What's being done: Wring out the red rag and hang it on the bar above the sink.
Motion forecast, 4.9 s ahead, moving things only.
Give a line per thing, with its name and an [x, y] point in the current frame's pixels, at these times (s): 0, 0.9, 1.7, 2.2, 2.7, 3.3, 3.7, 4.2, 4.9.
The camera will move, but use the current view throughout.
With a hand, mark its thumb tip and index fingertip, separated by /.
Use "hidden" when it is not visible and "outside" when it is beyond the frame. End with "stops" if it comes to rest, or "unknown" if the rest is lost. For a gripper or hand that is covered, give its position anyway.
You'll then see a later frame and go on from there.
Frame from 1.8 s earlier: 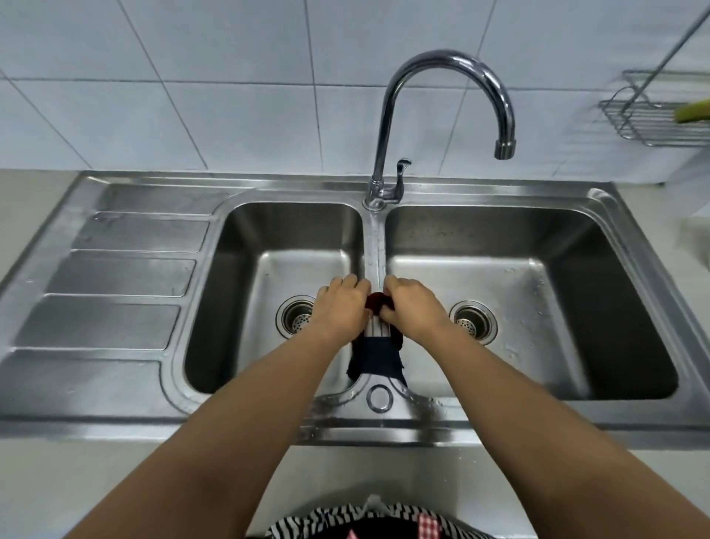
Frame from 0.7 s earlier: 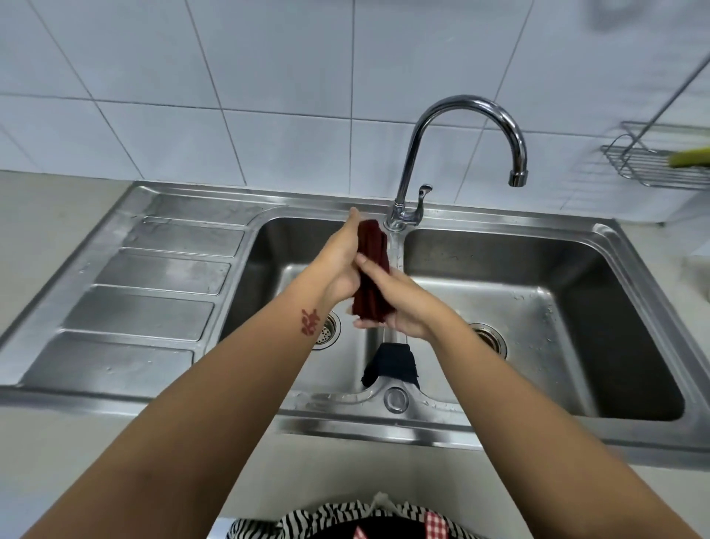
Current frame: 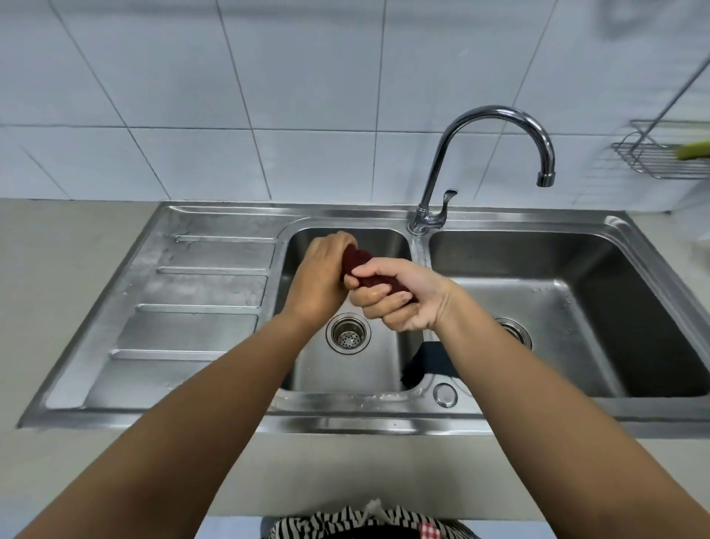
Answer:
red rag: [366, 273] [359, 299] [350, 272] [345, 270] [347, 265] [352, 269] [356, 270] [348, 282] [347, 274]
left hand: [353, 267]/[351, 250] [359, 326]/[346, 319] [339, 294]/[338, 280] [331, 245]/[336, 236] [324, 274]/[319, 270] [371, 295]/[344, 295] [364, 292]/[353, 292] [323, 263]/[327, 254] [320, 267]/[321, 265]
right hand: [348, 279]/[353, 287] [367, 292]/[370, 287] [350, 289]/[360, 273] [331, 288]/[335, 290] [362, 275]/[367, 270] [351, 260]/[359, 260] [367, 272]/[372, 260] [339, 287]/[335, 293] [353, 284]/[366, 281]

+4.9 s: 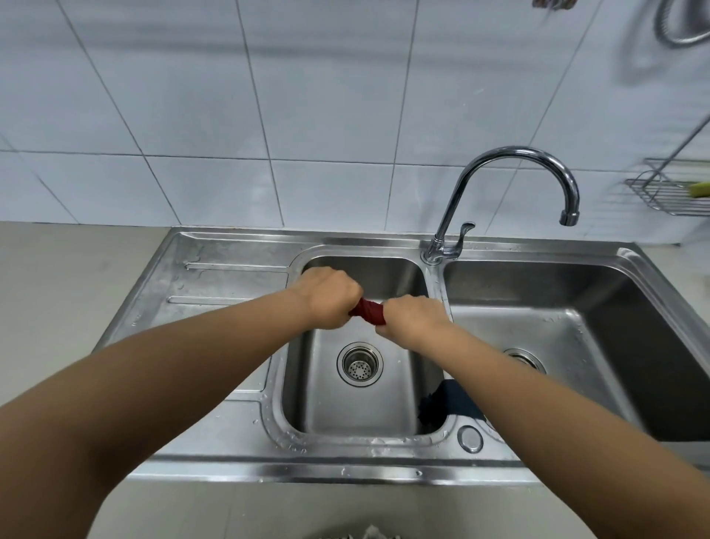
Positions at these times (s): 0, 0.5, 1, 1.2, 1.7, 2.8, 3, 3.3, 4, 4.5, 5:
red rag: [369, 311] [373, 301] [379, 299] [371, 288] [369, 283] [365, 277] [363, 276] [374, 288] [375, 296] [363, 278] [388, 256]
left hand: [342, 305]/[343, 302] [385, 330]/[369, 326] [396, 307]/[387, 319] [371, 278]/[379, 305] [363, 294]/[366, 267] [348, 265]/[338, 248] [348, 264]/[337, 235] [352, 275]/[336, 231] [362, 239]/[360, 245] [317, 211]/[320, 205] [290, 203]/[284, 206]
right hand: [375, 321]/[387, 317] [373, 294]/[381, 288] [386, 297]/[390, 274] [388, 291]/[388, 256] [383, 286]/[384, 285] [387, 259]/[394, 253] [399, 247]/[400, 249] [385, 241]/[373, 242] [411, 288]/[412, 280] [429, 275]/[432, 273] [464, 217]/[471, 226]

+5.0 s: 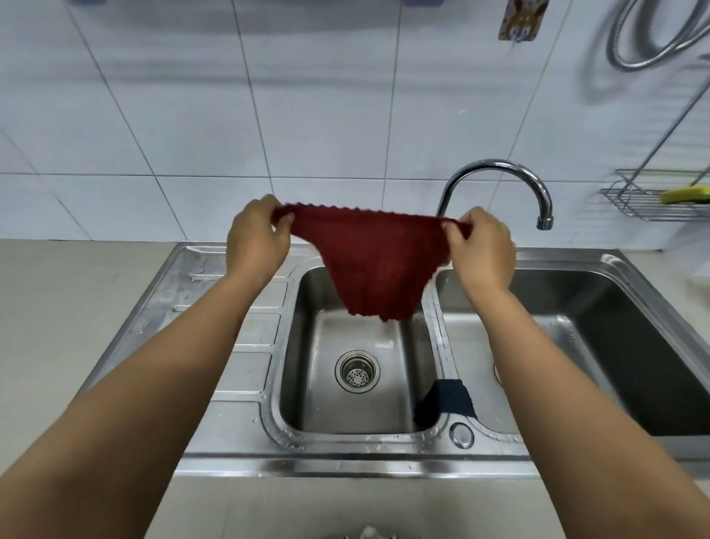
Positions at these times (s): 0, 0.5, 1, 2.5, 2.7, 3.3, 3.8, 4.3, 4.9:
red rag: [377, 258] [376, 275] [352, 257] [224, 22] [237, 65] [233, 63] [233, 56] [223, 57] [227, 56]
left hand: [287, 211]/[282, 214] [289, 226]/[280, 234] [261, 215]/[256, 218] outside outside outside outside [80, 2]/outside [118, 45]/[111, 55]
right hand: [445, 222]/[452, 230] [451, 225]/[463, 239] [439, 212]/[444, 219] outside outside outside outside outside [238, 74]/[259, 66]

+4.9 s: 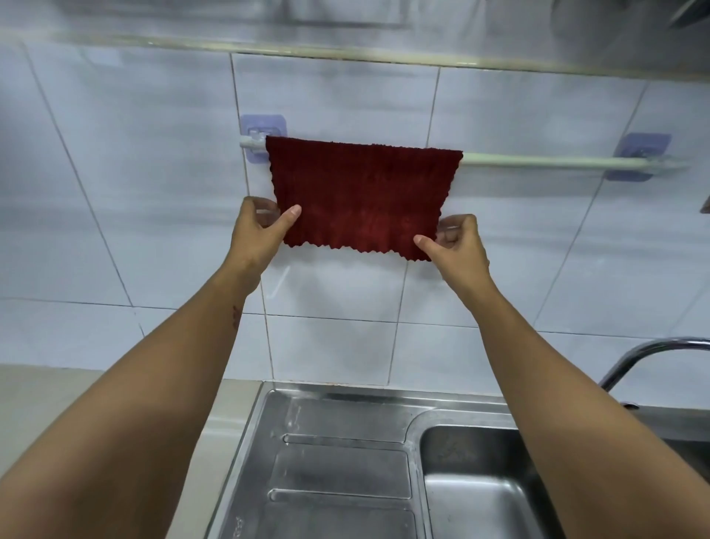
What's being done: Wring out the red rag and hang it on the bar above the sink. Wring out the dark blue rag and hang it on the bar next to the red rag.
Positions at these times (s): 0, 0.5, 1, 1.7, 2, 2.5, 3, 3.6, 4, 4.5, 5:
red rag: [361, 198] [357, 201] [357, 204] [359, 212] [540, 303] stops
dark blue rag: outside outside outside outside outside outside outside outside outside [554, 518] [568, 509]
left hand: [296, 203]/[279, 209] [281, 219]/[267, 220] [274, 223]/[269, 235] [255, 242]/[256, 255] [260, 294]/[267, 308] [444, 492]/[434, 506] outside outside outside [601, 513]/[625, 538] outside/[596, 499]
right hand: [417, 235]/[439, 227] [425, 238]/[437, 240] [433, 239]/[442, 238] [451, 263]/[450, 263] [476, 308]/[468, 308] [559, 483]/[555, 469] outside outside outside/[637, 463] outside outside

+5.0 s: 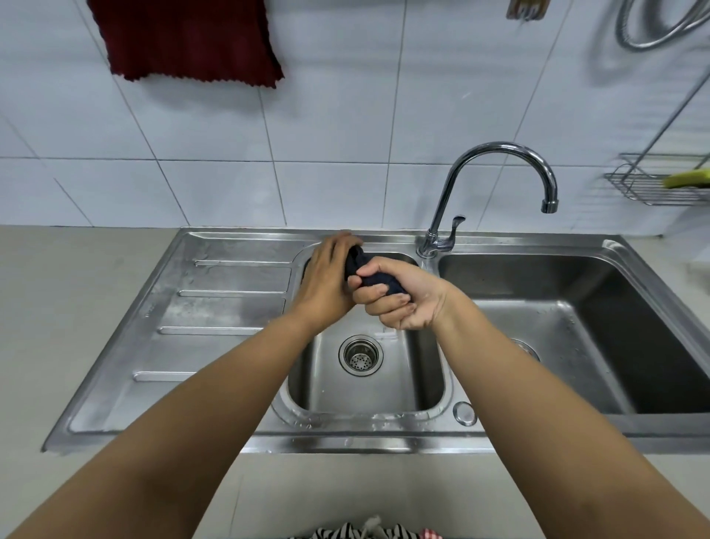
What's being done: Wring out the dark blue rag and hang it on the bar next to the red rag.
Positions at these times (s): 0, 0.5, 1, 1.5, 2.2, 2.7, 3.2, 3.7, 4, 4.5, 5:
dark blue rag: [371, 273] [368, 282] [372, 287] [366, 284] [360, 256] [370, 269] [383, 263] [379, 248] [383, 247] [366, 287] [360, 252]
left hand: [365, 285]/[359, 246] [352, 284]/[350, 279] [378, 319]/[366, 309] [352, 299]/[351, 285] [333, 232]/[349, 226] [352, 276]/[345, 271] [397, 293]/[378, 288] [405, 277]/[377, 284] [406, 275]/[383, 280] [339, 278]/[343, 265] [338, 239]/[355, 228]
right hand: [355, 276]/[358, 285] [379, 307]/[391, 306] [373, 284]/[378, 277] [365, 307]/[380, 293] [350, 294]/[364, 293] [389, 281]/[394, 279] [391, 267]/[390, 261] [378, 247]/[381, 247] [382, 249]/[385, 245] [359, 285]/[360, 300] [348, 279]/[374, 288]

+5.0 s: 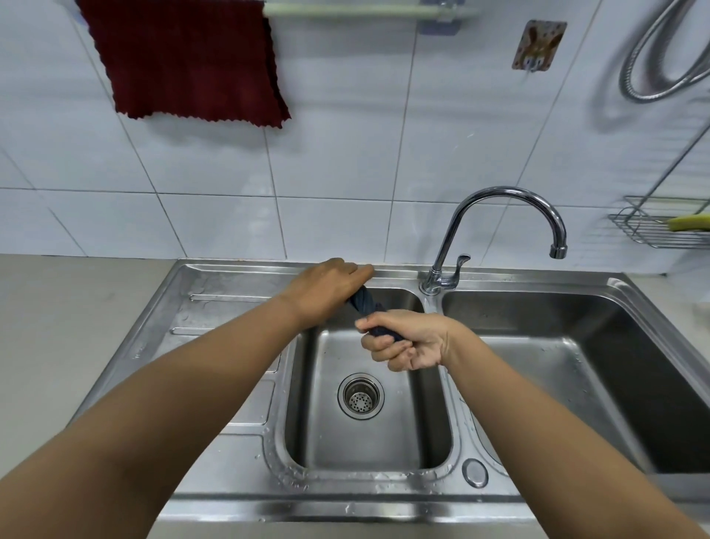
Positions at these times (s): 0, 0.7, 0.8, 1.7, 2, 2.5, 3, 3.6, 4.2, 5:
dark blue rag: [367, 307] [379, 322] [379, 322] [393, 299] [379, 289] [369, 289] [373, 296] [395, 331] [369, 304] [350, 287]
left hand: [342, 284]/[360, 272] [361, 327]/[353, 324] [367, 335]/[356, 335] [417, 323]/[390, 332] [390, 303]/[381, 309] [348, 274]/[356, 286] [361, 307]/[364, 287] [369, 262]/[371, 270] [365, 232]/[367, 238] [312, 195]/[316, 204]
right hand: [353, 329]/[380, 341] [391, 322]/[395, 322] [389, 315]/[392, 314] [387, 289]/[391, 291] [389, 301]/[391, 272] [391, 279]/[392, 279] [391, 273]/[398, 283] [387, 261]/[390, 277] [372, 283]/[381, 283] [418, 306]/[425, 307]

